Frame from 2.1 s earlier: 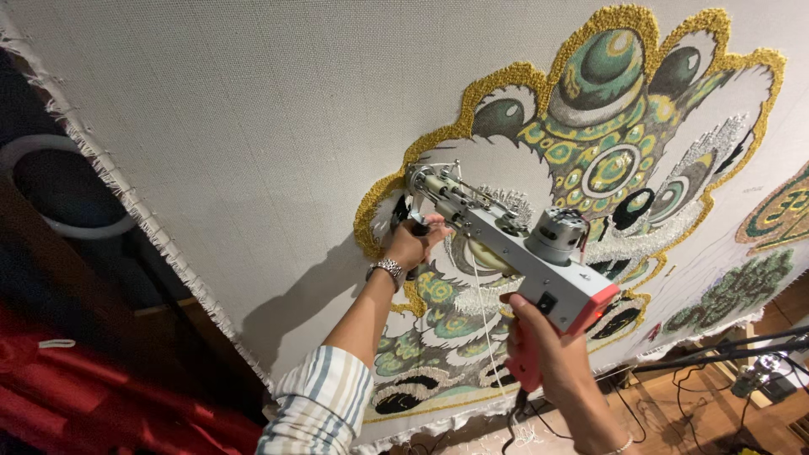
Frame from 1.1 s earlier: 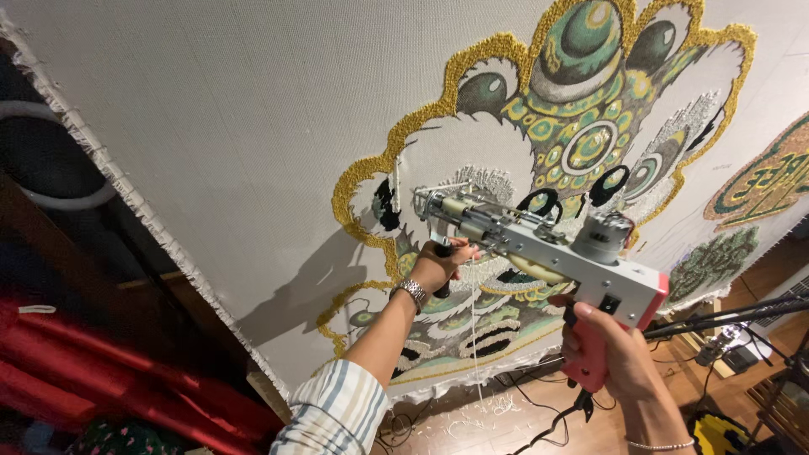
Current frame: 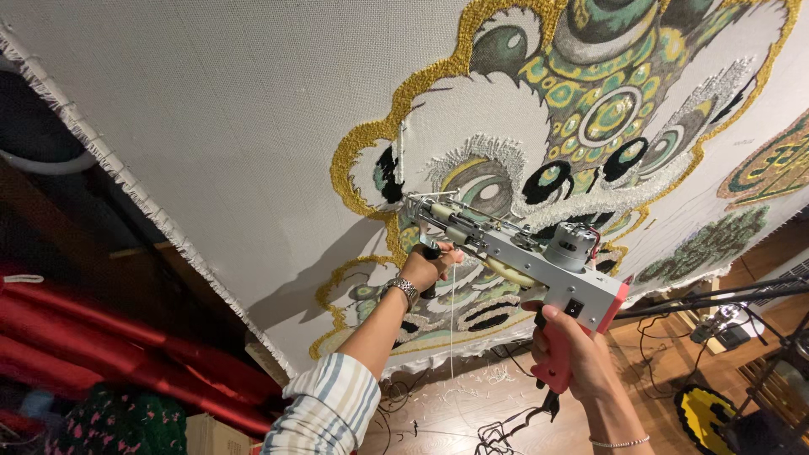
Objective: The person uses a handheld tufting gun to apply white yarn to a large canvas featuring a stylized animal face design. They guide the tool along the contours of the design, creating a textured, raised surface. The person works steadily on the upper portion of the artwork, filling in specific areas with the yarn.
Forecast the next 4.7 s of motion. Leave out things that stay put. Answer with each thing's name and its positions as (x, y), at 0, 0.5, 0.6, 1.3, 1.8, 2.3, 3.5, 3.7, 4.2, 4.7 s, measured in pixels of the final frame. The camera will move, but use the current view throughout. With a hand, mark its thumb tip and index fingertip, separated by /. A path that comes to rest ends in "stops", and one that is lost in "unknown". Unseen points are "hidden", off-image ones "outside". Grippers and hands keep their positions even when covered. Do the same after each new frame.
grey and red tufting gun: (541, 268) (532, 265) (527, 264) (497, 260) (503, 266) (501, 265) (504, 264) (511, 264) (547, 271) (546, 283)
white yarn strand: (453, 310) (450, 306) (450, 305) (440, 299) (437, 299) (440, 297) (465, 299) (467, 299) (463, 309) (465, 318)
left hand: (462, 255)/(456, 254) (452, 248)/(449, 246) (453, 249)/(448, 245) (434, 239)/(431, 240) (439, 243)/(432, 246) (436, 240)/(432, 239) (429, 230)/(426, 235) (443, 236)/(434, 240) (462, 246)/(458, 248) (464, 261)/(461, 257)
right hand: (548, 311)/(527, 307) (537, 304)/(518, 303) (532, 302)/(514, 302) (483, 302)/(481, 297) (495, 302)/(491, 301) (489, 302)/(490, 309) (491, 298)/(492, 308) (504, 301)/(498, 302) (558, 313)/(538, 304) (559, 324)/(538, 319)

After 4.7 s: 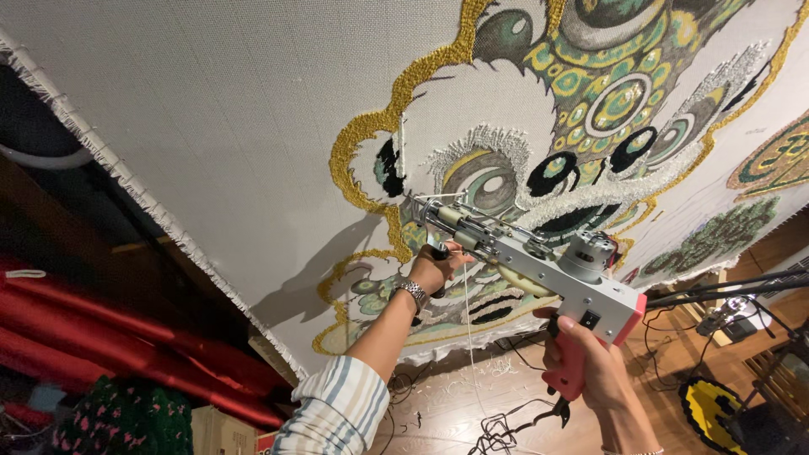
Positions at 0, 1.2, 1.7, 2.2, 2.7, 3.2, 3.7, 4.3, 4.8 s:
grey and red tufting gun: (551, 278) (536, 269) (519, 260) (499, 253) (498, 254) (497, 249) (499, 250) (504, 250) (505, 253)
white yarn strand: (468, 313) (456, 315) (455, 305) (456, 299) (466, 293) (455, 299) (473, 275) (568, 379) (574, 376)
left hand: (467, 256)/(464, 251) (459, 255)/(453, 261) (453, 245)/(445, 245) (418, 234)/(411, 251) (403, 235)/(396, 243) (402, 229)/(393, 238) (402, 228)/(396, 234) (404, 227)/(400, 236) (412, 227)/(405, 235)
right hand: (565, 322)/(543, 316) (545, 312)/(525, 309) (521, 301)/(509, 302) (493, 290)/(491, 297) (486, 292)/(492, 310) (486, 288)/(488, 298) (488, 288)/(486, 297) stops

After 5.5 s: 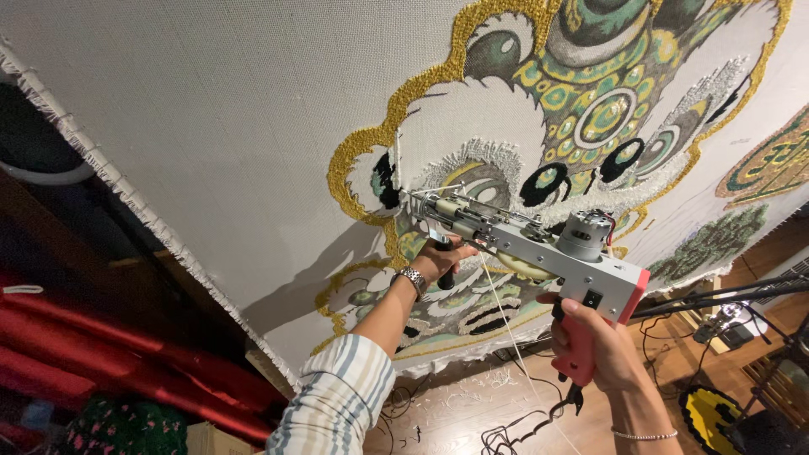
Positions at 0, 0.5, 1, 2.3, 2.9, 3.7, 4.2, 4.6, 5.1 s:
grey and red tufting gun: (554, 260) (578, 259) (592, 256) (566, 247) (485, 245) (583, 271) (590, 278) (587, 284) (570, 282)
white yarn strand: (501, 307) (504, 314) (501, 324) (747, 336) (653, 297) (429, 370) (460, 356) (460, 363) (449, 356)
left hand: (474, 252)/(463, 260) (486, 250)/(483, 254) (493, 267)/(501, 270) (489, 255)/(497, 248) (421, 257)/(424, 255) (471, 280)/(476, 267) (473, 291)/(474, 284) (473, 297)/(467, 297) (468, 291)/(463, 288)
right hand: (570, 303)/(544, 300) (595, 303)/(562, 301) (651, 333)/(594, 293) unknown

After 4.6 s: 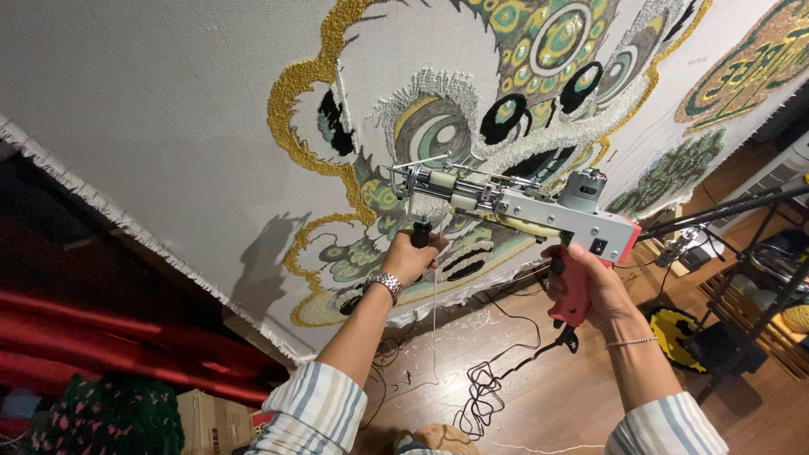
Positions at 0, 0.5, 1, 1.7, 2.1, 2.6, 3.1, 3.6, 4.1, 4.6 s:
grey and red tufting gun: (554, 217) (536, 217) (503, 212) (501, 212) (494, 208) (471, 207) (443, 215) (443, 214) (445, 207) (447, 204)
white yarn strand: (435, 310) (423, 305) (401, 292) (406, 289) (400, 282) (409, 268) (401, 260) (400, 258) (396, 261) (400, 267)
left hand: (443, 244)/(437, 245) (436, 238)/(432, 236) (417, 225)/(407, 230) (413, 226)/(408, 225) (411, 219)/(402, 223) (397, 209)/(392, 214) (372, 194)/(359, 217) (369, 191)/(356, 208) (367, 185)/(352, 205) (369, 182)/(352, 202)
right hand: (574, 248)/(545, 256) (551, 249)/(534, 257) (511, 242)/(504, 246) (507, 242)/(503, 246) (497, 237)/(496, 243) (464, 240)/(478, 237) (436, 255)/(445, 259) (432, 253)/(441, 257) (432, 246)/(443, 258) (434, 245)/(444, 259)

